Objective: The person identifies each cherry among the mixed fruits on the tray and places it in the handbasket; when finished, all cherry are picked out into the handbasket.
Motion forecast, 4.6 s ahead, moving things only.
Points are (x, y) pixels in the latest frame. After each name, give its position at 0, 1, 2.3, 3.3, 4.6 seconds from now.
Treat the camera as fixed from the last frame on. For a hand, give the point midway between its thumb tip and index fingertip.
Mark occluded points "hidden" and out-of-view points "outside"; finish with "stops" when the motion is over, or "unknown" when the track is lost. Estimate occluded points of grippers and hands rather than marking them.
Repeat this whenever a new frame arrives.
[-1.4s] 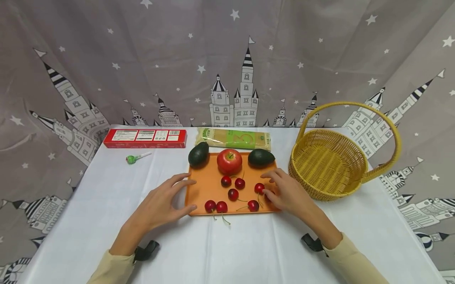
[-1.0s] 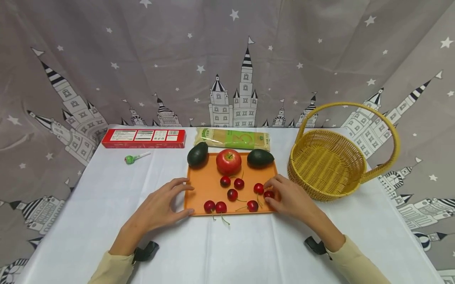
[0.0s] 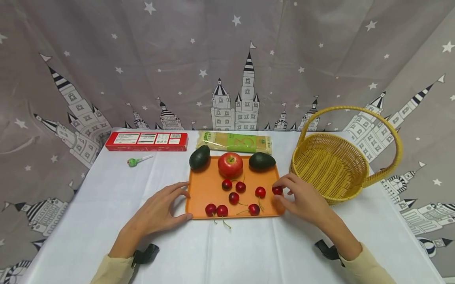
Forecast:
red cherry: (277, 190) (302, 171) (302, 171) (301, 174) (300, 177)
right hand: (266, 194) (291, 173) (291, 173) (291, 175) (282, 174)

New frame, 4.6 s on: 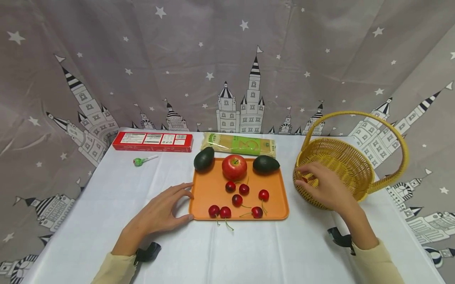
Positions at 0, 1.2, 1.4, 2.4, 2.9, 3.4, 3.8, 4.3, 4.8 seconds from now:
red cherry: (264, 195) (264, 195) (264, 195) (265, 198) (269, 194) (281, 182) (292, 176) (303, 171) (309, 169)
right hand: (286, 178) (261, 194) (258, 197) (255, 202) (259, 198) (271, 186) (284, 179) (296, 174) (300, 172)

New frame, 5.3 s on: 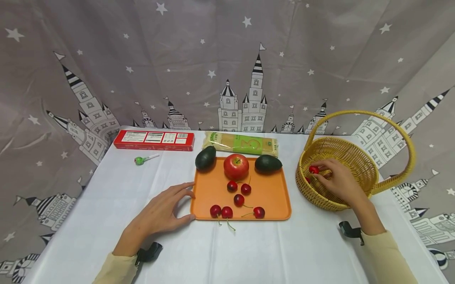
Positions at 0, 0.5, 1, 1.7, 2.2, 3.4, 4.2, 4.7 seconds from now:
right hand: (305, 171) (303, 174) (301, 177) (304, 173) (298, 171) (251, 182) (236, 192) (238, 193)

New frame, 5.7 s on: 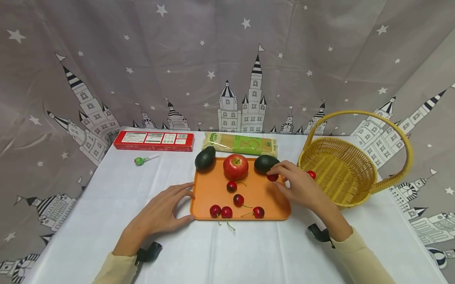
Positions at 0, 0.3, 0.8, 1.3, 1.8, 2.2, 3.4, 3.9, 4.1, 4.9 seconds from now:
dark red cherry: (272, 176) (283, 171) (298, 168) (310, 168) (317, 168) (319, 167) (317, 171) (320, 175) stops
right hand: (262, 180) (273, 175) (288, 172) (299, 171) (307, 171) (309, 170) (308, 171) (307, 170) (305, 171) (288, 185)

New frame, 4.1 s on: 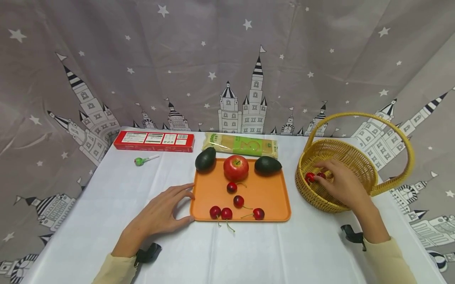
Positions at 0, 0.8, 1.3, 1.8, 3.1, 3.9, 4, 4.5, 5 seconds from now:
dark red cherry: (259, 214) (259, 214) (259, 214) (259, 214) (259, 214) (272, 199) (276, 195) (294, 185) (308, 177)
right hand: (306, 173) (288, 187) (277, 196) (264, 206) (249, 217) (262, 203) (266, 200) (283, 187) (298, 180)

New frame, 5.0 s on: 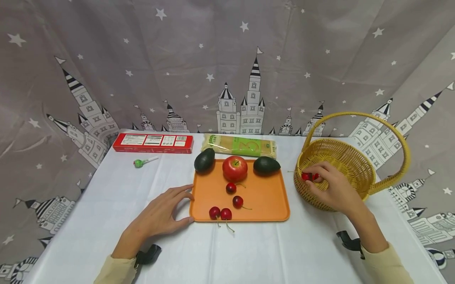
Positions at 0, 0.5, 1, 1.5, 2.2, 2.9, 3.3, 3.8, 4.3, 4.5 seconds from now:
dark red cherry: (306, 176) (315, 173) (320, 170) (323, 168) stops
right hand: (297, 179) (306, 176) (310, 172) (314, 170) (314, 169) (313, 168) (313, 167) (306, 167) (287, 171) (280, 173)

